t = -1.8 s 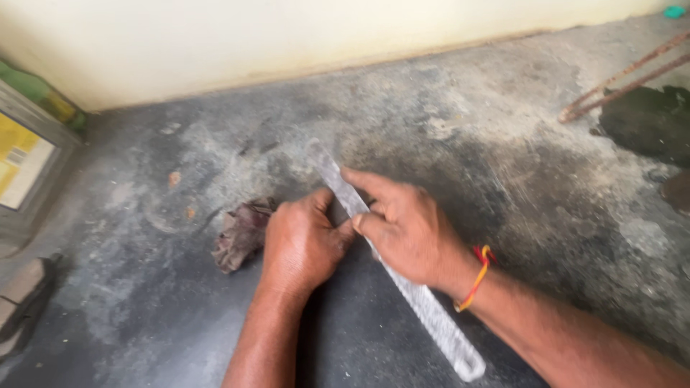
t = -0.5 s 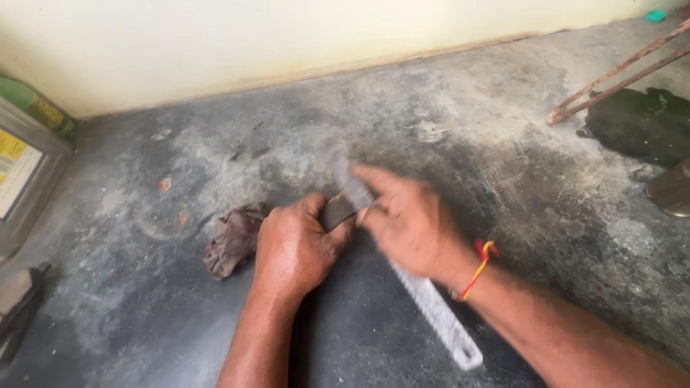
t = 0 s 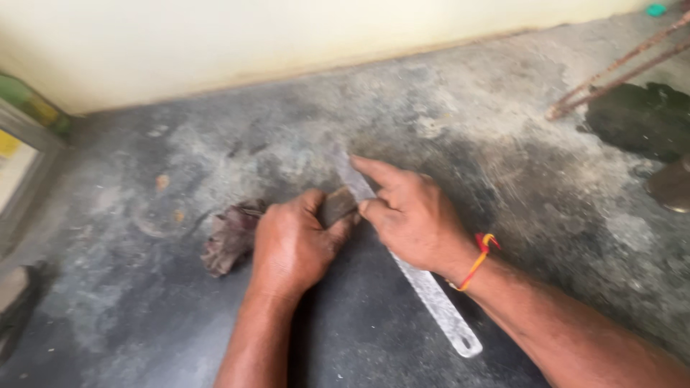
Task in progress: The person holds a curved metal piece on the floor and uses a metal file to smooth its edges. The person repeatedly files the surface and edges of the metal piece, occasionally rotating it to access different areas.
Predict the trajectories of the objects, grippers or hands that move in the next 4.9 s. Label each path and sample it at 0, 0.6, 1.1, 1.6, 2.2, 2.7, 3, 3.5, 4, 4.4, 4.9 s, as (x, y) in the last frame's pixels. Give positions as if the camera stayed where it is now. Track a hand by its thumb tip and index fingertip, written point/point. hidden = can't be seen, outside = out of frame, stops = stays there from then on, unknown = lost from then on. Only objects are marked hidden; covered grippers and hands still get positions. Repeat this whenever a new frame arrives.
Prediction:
flat metal saw blade (file): (399, 247) (391, 250) (392, 241) (390, 242) (396, 240) (387, 242) (384, 236) (379, 242) (383, 241) (390, 234) (391, 243)
right hand: (364, 202)/(354, 154) (361, 204)/(351, 155) (363, 199)/(354, 151) (360, 208)/(350, 157) (362, 199)/(354, 154) (348, 195)/(337, 148) (360, 199)/(352, 158) (346, 200)/(337, 156) (353, 200)/(343, 155) (359, 190)/(354, 149) (359, 199)/(349, 155)

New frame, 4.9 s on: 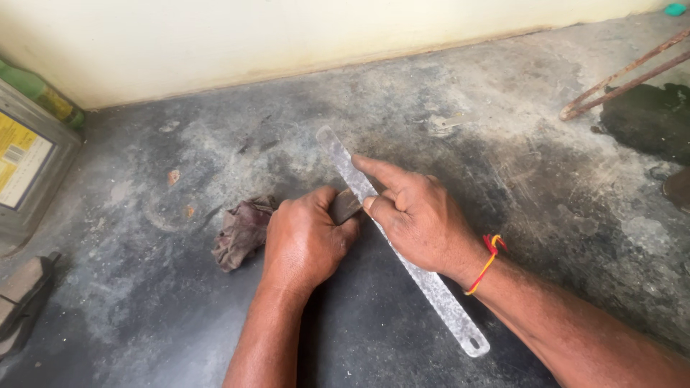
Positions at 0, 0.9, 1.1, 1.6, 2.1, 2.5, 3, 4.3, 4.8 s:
flat metal saw blade (file): (401, 241) (392, 238) (399, 250) (393, 228) (398, 251) (403, 245) (405, 228) (406, 234) (402, 242)
left hand: (354, 226)/(340, 214) (358, 223)/(342, 197) (355, 218)/(339, 210) (352, 224)/(337, 213) (355, 217)/(338, 207) (353, 216)/(339, 206) (347, 221)/(335, 212) (347, 222)/(332, 213) (352, 218)/(338, 205)
right hand: (369, 196)/(359, 152) (359, 194)/(349, 153) (372, 214)/(359, 172) (361, 187)/(353, 148) (375, 216)/(360, 171) (373, 202)/(364, 160) (378, 187)/(370, 152) (374, 184)/(364, 145) (371, 194)/(362, 156)

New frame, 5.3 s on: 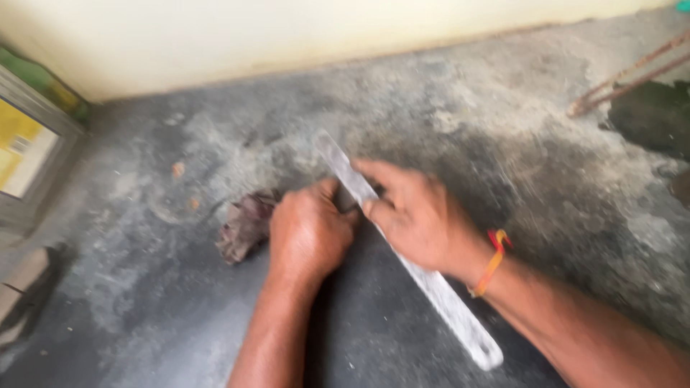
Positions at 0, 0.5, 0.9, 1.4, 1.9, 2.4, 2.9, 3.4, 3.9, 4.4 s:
flat metal saw blade (file): (406, 250) (408, 253) (403, 243) (405, 250) (406, 239) (418, 235) (431, 226) (438, 226) (440, 256) (433, 252)
curved metal brake pad: (344, 198) (345, 196) (345, 195) (342, 193) (345, 191) (352, 193) (357, 195) (361, 192) stops
left hand: (357, 209)/(343, 194) (360, 209)/(348, 193) (361, 204)/(342, 197) (357, 208)/(342, 191) (360, 204)/(345, 194) (358, 213)/(344, 202) (355, 222)/(354, 208) (373, 210)/(357, 189) (367, 206)/(355, 190) (365, 206)/(352, 195)
right hand: (367, 199)/(357, 160) (383, 210)/(376, 171) (369, 193)/(358, 152) (378, 208)/(368, 168) (368, 186)/(360, 144) (386, 188)/(380, 155) (401, 182)/(394, 149) (399, 176)/(396, 150) (387, 183)/(379, 145) (398, 188)/(395, 153)

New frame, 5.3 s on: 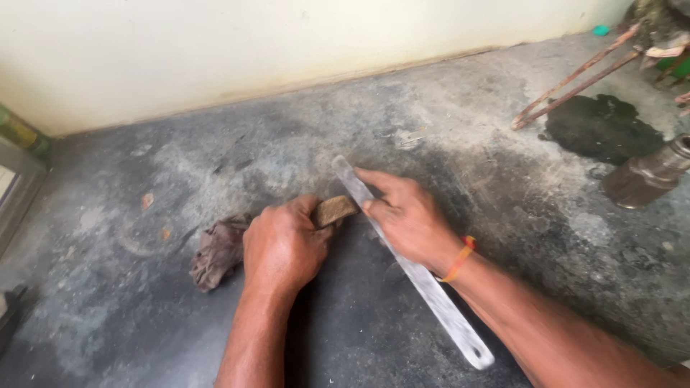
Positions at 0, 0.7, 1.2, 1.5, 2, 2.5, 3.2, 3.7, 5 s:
flat metal saw blade (file): (410, 262) (408, 272) (407, 272) (411, 262) (408, 259) (397, 269) (393, 272) (391, 282) (417, 268)
left hand: (331, 226)/(322, 213) (333, 225)/(321, 214) (333, 224)/(321, 211) (337, 224)/(324, 214) (337, 224)/(320, 217) (334, 222)/(321, 213) (330, 231)/(319, 213) (332, 227)/(318, 219) (330, 237)/(320, 228)
right hand: (371, 209)/(364, 176) (370, 218)/(359, 185) (363, 215)/(352, 182) (371, 207)/(360, 177) (363, 204)/(353, 174) (346, 209)/(334, 178) (348, 216)/(339, 176) (340, 221)/(330, 182) (349, 210)/(337, 175)

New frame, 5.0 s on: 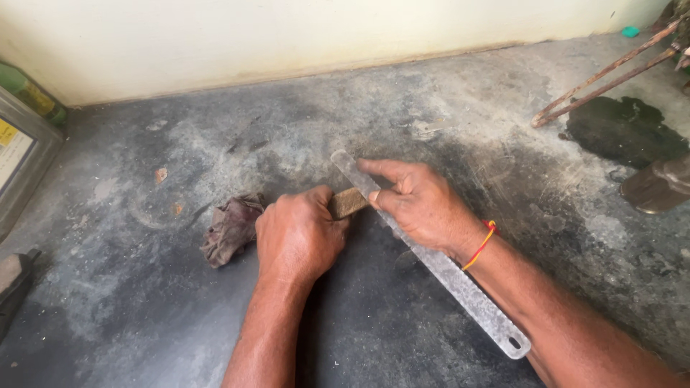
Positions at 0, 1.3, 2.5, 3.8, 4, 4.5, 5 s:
flat metal saw blade (file): (429, 254) (411, 253) (415, 245) (412, 260) (424, 258) (411, 258) (423, 253)
right hand: (364, 192)/(353, 156) (354, 196)/(345, 159) (370, 189)/(361, 148) (360, 203)/(350, 162) (375, 202)/(362, 166) (369, 202)/(359, 167) (378, 195)/(370, 161)

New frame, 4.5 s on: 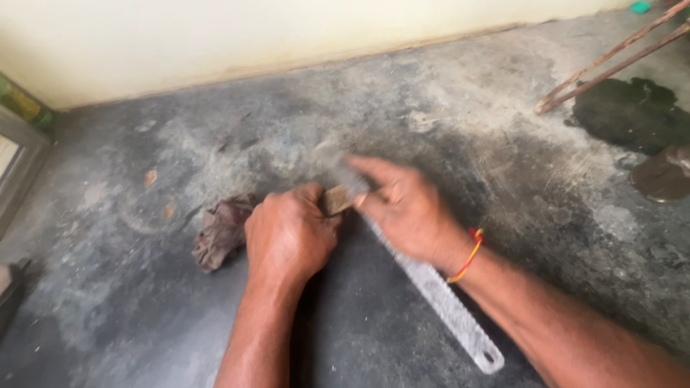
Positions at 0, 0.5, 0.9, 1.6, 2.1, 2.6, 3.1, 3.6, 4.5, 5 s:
flat metal saw blade (file): (411, 260) (423, 255) (426, 214) (426, 268) (426, 275) (433, 278) (428, 277) (413, 284) stops
left hand: (336, 217)/(324, 208) (335, 213)/(322, 203) (322, 215)/(320, 213) (335, 218)/(327, 212) (333, 220)/(326, 214) (335, 217)/(325, 213) (333, 218)/(322, 210) (333, 215)/(324, 203) (332, 216)/(320, 207) (334, 209)/(325, 203)
right hand: (365, 203)/(354, 167) (374, 196)/(365, 161) (406, 153)/(408, 124) (378, 205)/(362, 168) (373, 204)/(360, 178) (368, 198)/(360, 164) (364, 194)/(356, 163) (356, 209)/(345, 170) (348, 199)/(343, 166) (352, 207)/(342, 168)

